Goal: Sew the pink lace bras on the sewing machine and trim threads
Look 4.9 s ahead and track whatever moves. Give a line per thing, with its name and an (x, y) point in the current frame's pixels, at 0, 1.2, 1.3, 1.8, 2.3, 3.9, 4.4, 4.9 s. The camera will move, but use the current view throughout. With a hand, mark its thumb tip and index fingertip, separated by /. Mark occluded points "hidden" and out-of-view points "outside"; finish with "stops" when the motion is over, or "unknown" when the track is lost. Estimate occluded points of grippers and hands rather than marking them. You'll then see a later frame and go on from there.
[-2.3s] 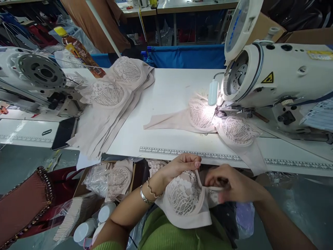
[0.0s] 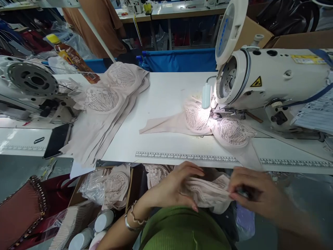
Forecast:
pink lace bra: (209, 192) (212, 192) (216, 194) (217, 191) (217, 192) (185, 193) (202, 184) (191, 160)
black thread snips: (242, 192) (237, 182) (237, 182) (252, 180) (233, 182) hidden (219, 182) (222, 155)
left hand: (206, 209)/(206, 181) (213, 182)/(202, 184) (218, 187)/(209, 181) (217, 176)/(215, 180) (216, 178)/(216, 184) (161, 191)/(167, 198) (195, 181)/(198, 182) (204, 129)/(206, 132)
right hand: (227, 189)/(233, 198) (222, 174)/(229, 182) (220, 175)/(226, 180) (240, 173)/(236, 186) (217, 176)/(215, 178) unknown

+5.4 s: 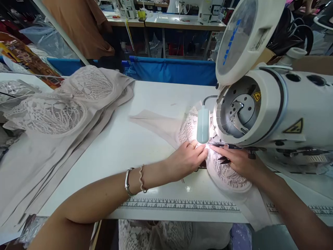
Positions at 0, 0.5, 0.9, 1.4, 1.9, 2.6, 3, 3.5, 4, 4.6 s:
pink lace bra: (207, 153) (204, 151) (205, 151) (207, 152) (207, 152) (207, 151) (206, 151) (205, 150) (206, 153) (200, 148)
black thread snips: (224, 160) (221, 164) (219, 162) (221, 154) (220, 162) (221, 163) (220, 162) (218, 161) (219, 159) (223, 167)
left hand: (196, 154)/(203, 151) (196, 147)/(201, 149) (197, 145)/(203, 145) (213, 168)/(202, 155) (207, 166)/(207, 149) (203, 163)/(206, 150) (198, 157)/(204, 149) (193, 147)/(203, 145) (204, 159)/(210, 153) (206, 163)/(207, 161)
right hand: (228, 154)/(209, 147) (225, 156)/(208, 147) (221, 156)/(212, 154) (220, 152)/(217, 151) (228, 156)/(208, 148) (226, 160)/(207, 145) (225, 160)/(207, 145) (225, 159)/(208, 147) (225, 158)/(208, 149) (231, 159)/(210, 154)

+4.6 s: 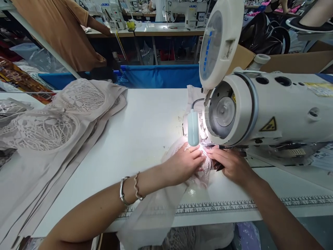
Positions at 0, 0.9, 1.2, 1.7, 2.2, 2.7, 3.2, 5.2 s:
pink lace bra: (195, 150) (190, 144) (188, 142) (185, 139) (184, 137) (184, 134) (184, 134) (173, 122)
left hand: (202, 165)/(203, 162) (190, 152)/(193, 155) (190, 151)/(193, 155) (195, 155)/(195, 158) (186, 154)/(194, 160) (197, 159)/(198, 164) (197, 161)/(205, 160) (192, 143)/(193, 143)
right hand: (226, 159)/(205, 155) (218, 157)/(203, 159) (219, 157)/(202, 155) (216, 157)/(204, 161) (222, 160)/(203, 154) (221, 157)/(207, 157) (224, 156)/(206, 152) unknown

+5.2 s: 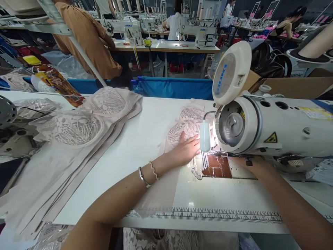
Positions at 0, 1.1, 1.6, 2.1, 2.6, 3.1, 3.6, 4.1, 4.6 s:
pink lace bra: (183, 129) (187, 165) outside outside outside outside outside outside outside
black thread snips: hidden (216, 184) outside outside outside outside outside outside hidden

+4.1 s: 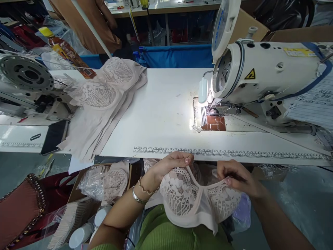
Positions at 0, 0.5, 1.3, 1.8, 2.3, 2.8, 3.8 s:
pink lace bra: (201, 198) (220, 200) (200, 180) (202, 174) (202, 183) (209, 185) (213, 183)
black thread snips: (237, 178) (261, 199) (249, 188) (248, 178) (242, 181) (232, 181) (237, 182)
left hand: (195, 163)/(182, 166) (205, 176)/(207, 172) (196, 168)/(187, 168) (188, 160)/(183, 163) (201, 197)/(201, 173) (204, 174)/(202, 175) (218, 178)/(217, 178)
right hand: (222, 179)/(224, 184) (233, 194)/(239, 207) (231, 186)/(232, 195) (230, 168)/(232, 171) (223, 178)/(224, 186) (215, 178)/(219, 177) (220, 172)/(223, 174)

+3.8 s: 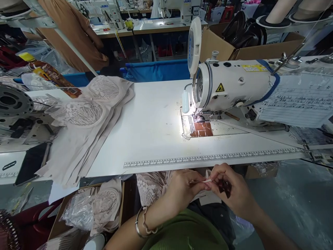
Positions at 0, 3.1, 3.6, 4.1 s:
pink lace bra: (204, 191) (115, 202) stops
pink lace bra: (94, 107) (82, 106) (86, 134) (158, 159)
left hand: (208, 185)/(207, 184) (94, 116)/(96, 116) (110, 133)/(107, 134) (152, 164)/(163, 162)

